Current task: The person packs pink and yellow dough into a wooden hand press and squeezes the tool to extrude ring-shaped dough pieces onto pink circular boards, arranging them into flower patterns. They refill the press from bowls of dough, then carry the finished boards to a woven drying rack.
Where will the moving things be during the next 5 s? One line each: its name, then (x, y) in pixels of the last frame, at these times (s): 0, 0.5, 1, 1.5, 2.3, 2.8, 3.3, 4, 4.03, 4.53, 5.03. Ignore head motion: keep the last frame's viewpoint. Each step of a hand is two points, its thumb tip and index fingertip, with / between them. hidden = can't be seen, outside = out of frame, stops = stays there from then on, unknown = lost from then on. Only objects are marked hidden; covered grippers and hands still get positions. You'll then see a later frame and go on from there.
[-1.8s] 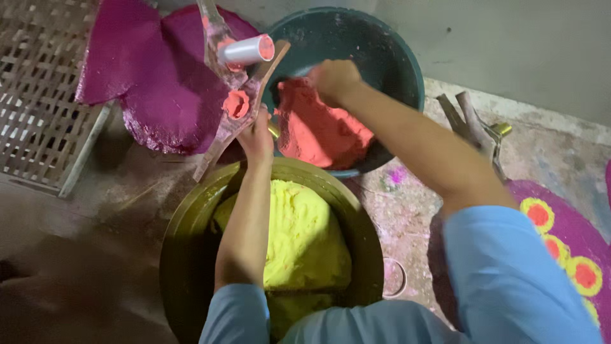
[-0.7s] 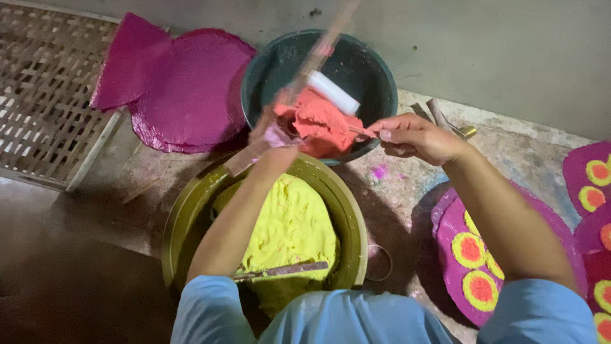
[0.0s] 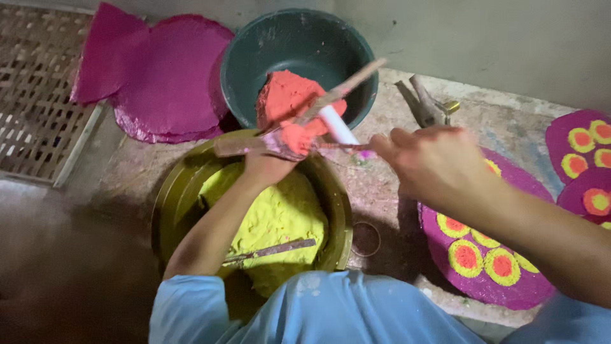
wooden dough press with white plunger and brass barrel: (296, 137) (313, 147) (285, 119) (287, 114) (366, 149) (465, 273) outside (578, 268) (577, 267) (573, 258) (353, 181)
flat wooden dough spatula: (342, 147) (332, 155) (312, 155) (318, 147) (303, 121) stops
left hand: (309, 151)/(309, 142) (308, 150)/(314, 144) (307, 124)/(288, 98) (298, 113)/(279, 78) (349, 198)/(364, 189) (473, 285)/(486, 259) (590, 261)/outside (548, 184)/(560, 192) (548, 185)/(558, 193) (559, 163)/(596, 176) (386, 259)/(382, 244)
right hand: (400, 170)/(382, 151) (358, 168)/(349, 158) (337, 177)/(332, 153) (338, 164)/(331, 140) (438, 112)/(404, 75) (510, 323)/(539, 315) outside/(597, 335) (606, 304)/(584, 320) outside/(584, 315) (609, 299)/(551, 281) (374, 224)/(386, 200)

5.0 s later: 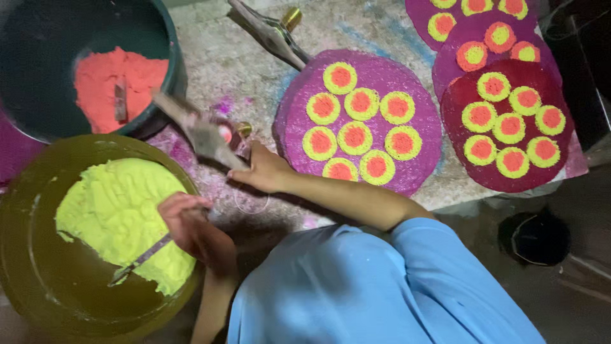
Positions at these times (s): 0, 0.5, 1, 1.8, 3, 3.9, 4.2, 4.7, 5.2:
wooden dough press with white plunger and brass barrel: (212, 140) (224, 149) (221, 163) (221, 163) (221, 163) (221, 163) (223, 152) (229, 148) (345, 144)
round purple mat with nine yellow and pink dough flowers: (359, 129) (359, 129) (359, 129) (362, 128) (473, 53) outside (399, 36) stops
left hand: (193, 219)/(194, 203) (239, 203)/(240, 194) (278, 151)/(279, 139) (289, 130)/(282, 114) (377, 61)/(381, 33) (282, 104)/(274, 88) (248, 186)/(240, 178) (240, 184)/(234, 176) (239, 192)/(232, 188)
right hand: (232, 176)/(248, 145) (241, 195)/(258, 152) (376, 132)/(375, 124) (427, 118)/(435, 114) (540, 11)/(543, 15) (384, 6)/outside (245, 137)/(239, 101) (239, 175)/(237, 155) (362, 187)/(344, 173)

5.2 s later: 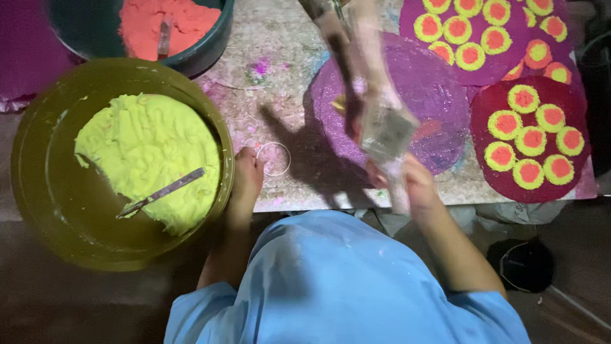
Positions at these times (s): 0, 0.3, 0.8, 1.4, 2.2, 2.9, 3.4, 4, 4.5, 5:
wooden dough press with white plunger and brass barrel: (380, 124) (480, 157) (423, 138) (380, 110) (374, 103) (450, 103) (498, 112) (390, 93) (361, 79) (360, 63)
thin white plastic ring: (273, 159) (292, 146) (356, 129) (356, 129) (356, 129) (356, 129) (357, 103) (353, 88) stops
left hand: (260, 159)/(254, 153) (282, 148)/(274, 141) (347, 81)/(368, 71) (307, 71)/(316, 63) (305, 57)/(319, 61) (361, 114)/(344, 82) (359, 130)/(349, 70) (314, 24)/(350, 24) (285, 28)/(305, 41) (288, 5)/(307, 22)
right hand: (393, 164)/(375, 152) (475, 219)/(443, 179) (464, 167)/(416, 155) (414, 109)/(417, 150) (399, 109)/(409, 129) (494, 115)/(453, 127) (536, 137)/(479, 138) (422, 94)/(407, 129) (386, 74)/(394, 104) (386, 66)/(391, 80)

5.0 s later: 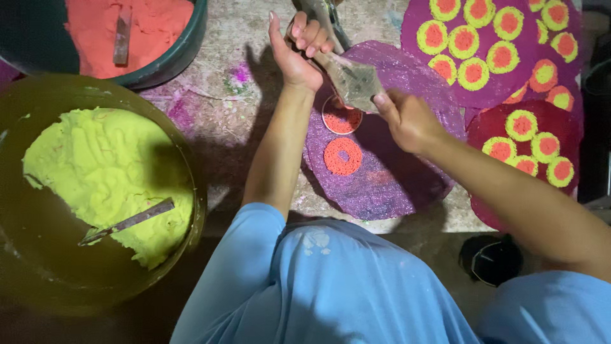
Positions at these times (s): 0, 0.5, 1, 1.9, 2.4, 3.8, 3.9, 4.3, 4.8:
wooden dough press with white plunger and brass barrel: (351, 82) (366, 85) (390, 69) (503, 136) (377, 285) outside outside outside outside
flat wooden dough spatula: (122, 39) (122, 39) (122, 39) (122, 39) (122, 39) outside outside outside (95, 12)
thin white plastic ring: (342, 114) (342, 114) (342, 113) (378, 70) stops
left hand: (269, 13)/(292, 36) (291, 26)/(310, 41) (335, 72)/(331, 64) (408, 119)/(411, 34) (380, 286)/(375, 282) outside/(10, 0) outside outside outside
right hand: (379, 97)/(384, 106) (394, 93)/(404, 107) (413, 87)/(413, 109) (492, 172)/(470, 160) (412, 282)/(425, 229) outside outside outside (128, 29)/(122, 23)

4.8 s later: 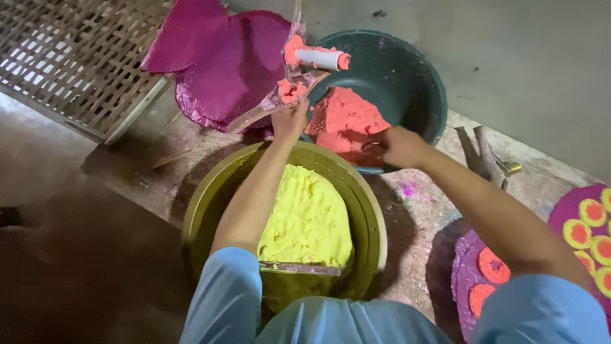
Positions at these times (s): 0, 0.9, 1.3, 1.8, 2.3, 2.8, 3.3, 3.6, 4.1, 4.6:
wooden dough press with white plunger and brass barrel: (294, 84) (359, 199) (375, 214) (359, 207) (341, 162) (364, 145) (287, 85) (415, 181) outside outside
flat wooden dough spatula: (365, 140) (412, 241) (411, 236) (410, 230) (410, 184) (405, 168) (378, 118) (360, 149) stops
round purple mesh mat with an orange smear: (520, 291) (520, 291) (520, 291) (520, 291) (520, 291) (520, 291) (520, 291) (520, 291) (520, 291) (525, 316)
left hand: (307, 93)/(303, 105) (366, 227)/(364, 209) (372, 230)/(378, 190) (364, 217)/(373, 174) (351, 169)/(344, 137) (363, 152)/(342, 104) (306, 110)/(302, 104) (380, 213)/(391, 206) outside outside
right hand: (372, 154)/(364, 146) (477, 275)/(460, 252) (427, 268)/(409, 237) (481, 267)/(449, 236) (446, 216)/(442, 192) (422, 201)/(418, 172) (396, 149)/(379, 127) (492, 166)/(493, 110) outside outside

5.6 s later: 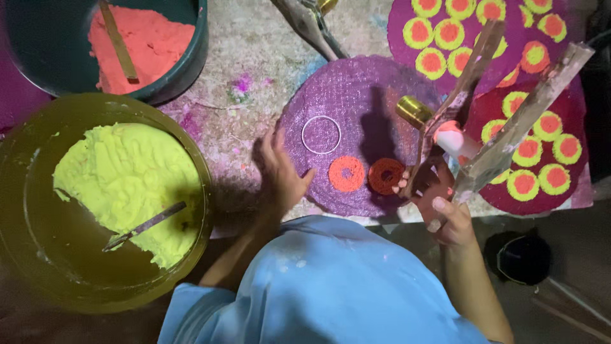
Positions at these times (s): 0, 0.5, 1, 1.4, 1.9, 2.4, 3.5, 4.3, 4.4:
wooden dough press with white plunger and brass barrel: (456, 141) (467, 164) (363, 169) (381, 137) (346, 119) (356, 113) (457, 107) (473, 132) (468, 128)
thin white plastic ring: (321, 135) (332, 140) (331, 141) (331, 141) (331, 141) (331, 141) (332, 139) (335, 108) (339, 99)
left hand: (317, 168)/(278, 130) (322, 160)/(323, 108) (285, 83)/(341, 71) (294, 92)/(306, 63) (256, 73)/(271, 65) (281, 65)/(298, 61) (323, 166)/(340, 113) (334, 134)/(338, 78) (337, 125)/(340, 71)
right hand: (438, 203)/(428, 160) (441, 224)/(437, 178) (421, 188)/(375, 193) (440, 148)/(417, 171) (375, 131)/(378, 156) (385, 129)/(395, 157) (500, 145)/(450, 153) (508, 175)/(444, 168) (504, 171)/(442, 166)

